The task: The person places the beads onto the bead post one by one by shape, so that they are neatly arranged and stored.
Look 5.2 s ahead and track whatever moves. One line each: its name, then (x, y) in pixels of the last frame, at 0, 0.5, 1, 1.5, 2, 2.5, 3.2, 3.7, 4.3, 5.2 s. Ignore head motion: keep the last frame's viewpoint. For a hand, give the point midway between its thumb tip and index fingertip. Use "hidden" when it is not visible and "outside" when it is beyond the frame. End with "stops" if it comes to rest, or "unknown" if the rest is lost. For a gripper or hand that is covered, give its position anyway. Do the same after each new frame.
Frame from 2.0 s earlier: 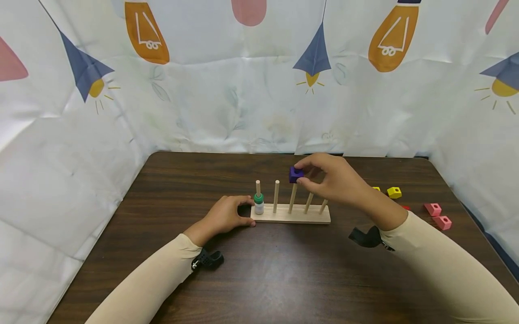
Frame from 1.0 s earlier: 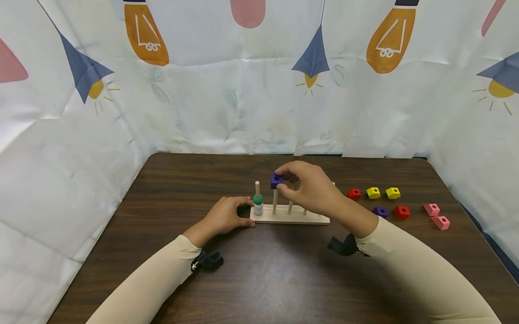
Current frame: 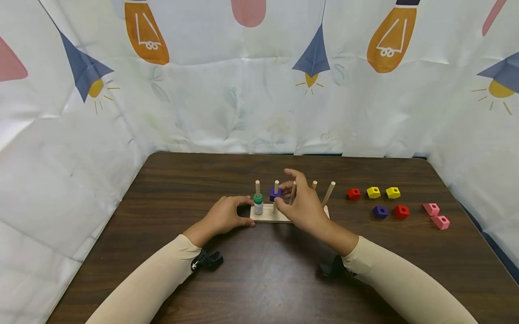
purple square bead: (276, 194) (275, 201) (275, 205) (275, 210) stops
purple square bead: (380, 212) (380, 212) (380, 212) (380, 212) (380, 212) (380, 212) (380, 212) (380, 212) (373, 209) (357, 183)
right hand: (273, 186) (271, 196) (270, 202) (271, 207) (276, 206) (292, 222) (357, 210) (374, 212) (368, 213) (352, 186)

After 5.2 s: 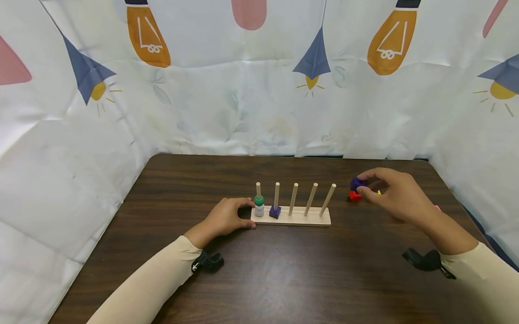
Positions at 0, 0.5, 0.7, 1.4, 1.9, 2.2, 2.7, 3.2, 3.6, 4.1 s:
purple square bead: (358, 184) (345, 180) (339, 179) (320, 180) (306, 180) (298, 180) (282, 182) (277, 181) (277, 185) (276, 194)
right hand: (353, 188) (341, 184) (334, 183) (314, 182) (300, 184) (290, 184) (274, 184) (267, 183) (267, 187) (270, 187)

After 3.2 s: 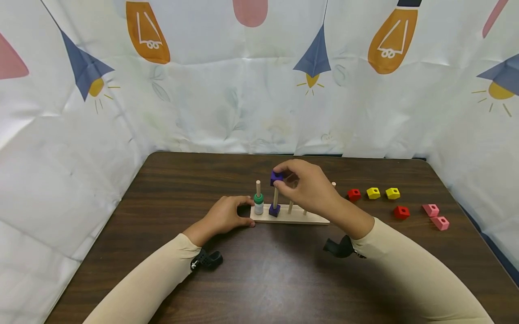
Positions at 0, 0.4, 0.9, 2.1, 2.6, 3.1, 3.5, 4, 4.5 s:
purple square bead: (277, 179) (277, 183) (276, 192) (275, 207) stops
right hand: (267, 181) (267, 185) (270, 185) (274, 201) (292, 219) (329, 221) (367, 208) (390, 211) (393, 212)

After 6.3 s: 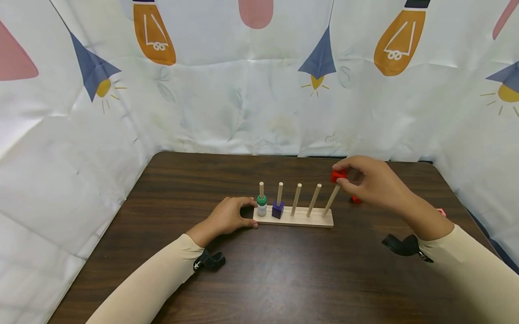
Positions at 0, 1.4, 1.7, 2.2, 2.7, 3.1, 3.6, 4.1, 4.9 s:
red square bead: (339, 176) (292, 179) (285, 181) (281, 185) (280, 191) (279, 200) stops
right hand: (331, 178) (283, 182) (275, 183) (270, 188) (273, 184) (279, 186) (277, 194) (285, 215) (327, 222)

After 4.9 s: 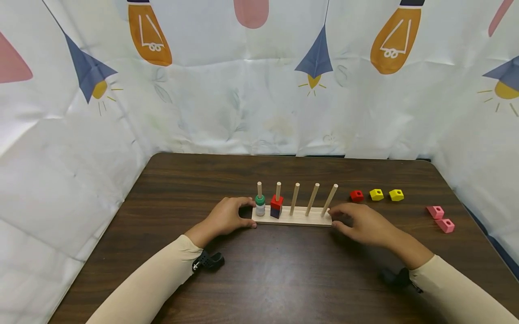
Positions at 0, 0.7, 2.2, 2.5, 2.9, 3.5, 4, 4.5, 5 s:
red polygonal bead: (357, 195) (357, 195) (328, 168) (314, 171) (302, 176) (296, 185) (296, 190) (294, 199) (293, 207)
right hand: (325, 221) (351, 198) (323, 169) (310, 172) (297, 177) (290, 185) (291, 184) (297, 184) (292, 196)

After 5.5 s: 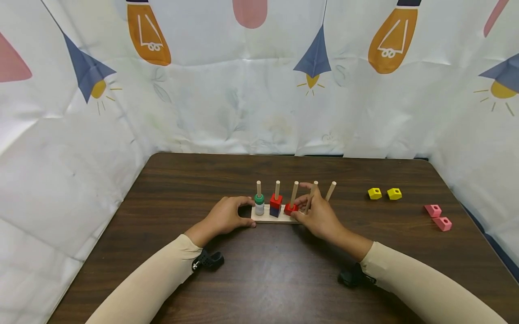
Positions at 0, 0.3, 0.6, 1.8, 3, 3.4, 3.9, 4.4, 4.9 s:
yellow bead: (375, 193) (375, 193) (375, 193) (374, 193) (351, 180) (341, 173) (325, 171) (310, 173) (298, 178)
right hand: (289, 200) (290, 202) (297, 210) (365, 194) (347, 181) (337, 172) (320, 172) (306, 175) (295, 180)

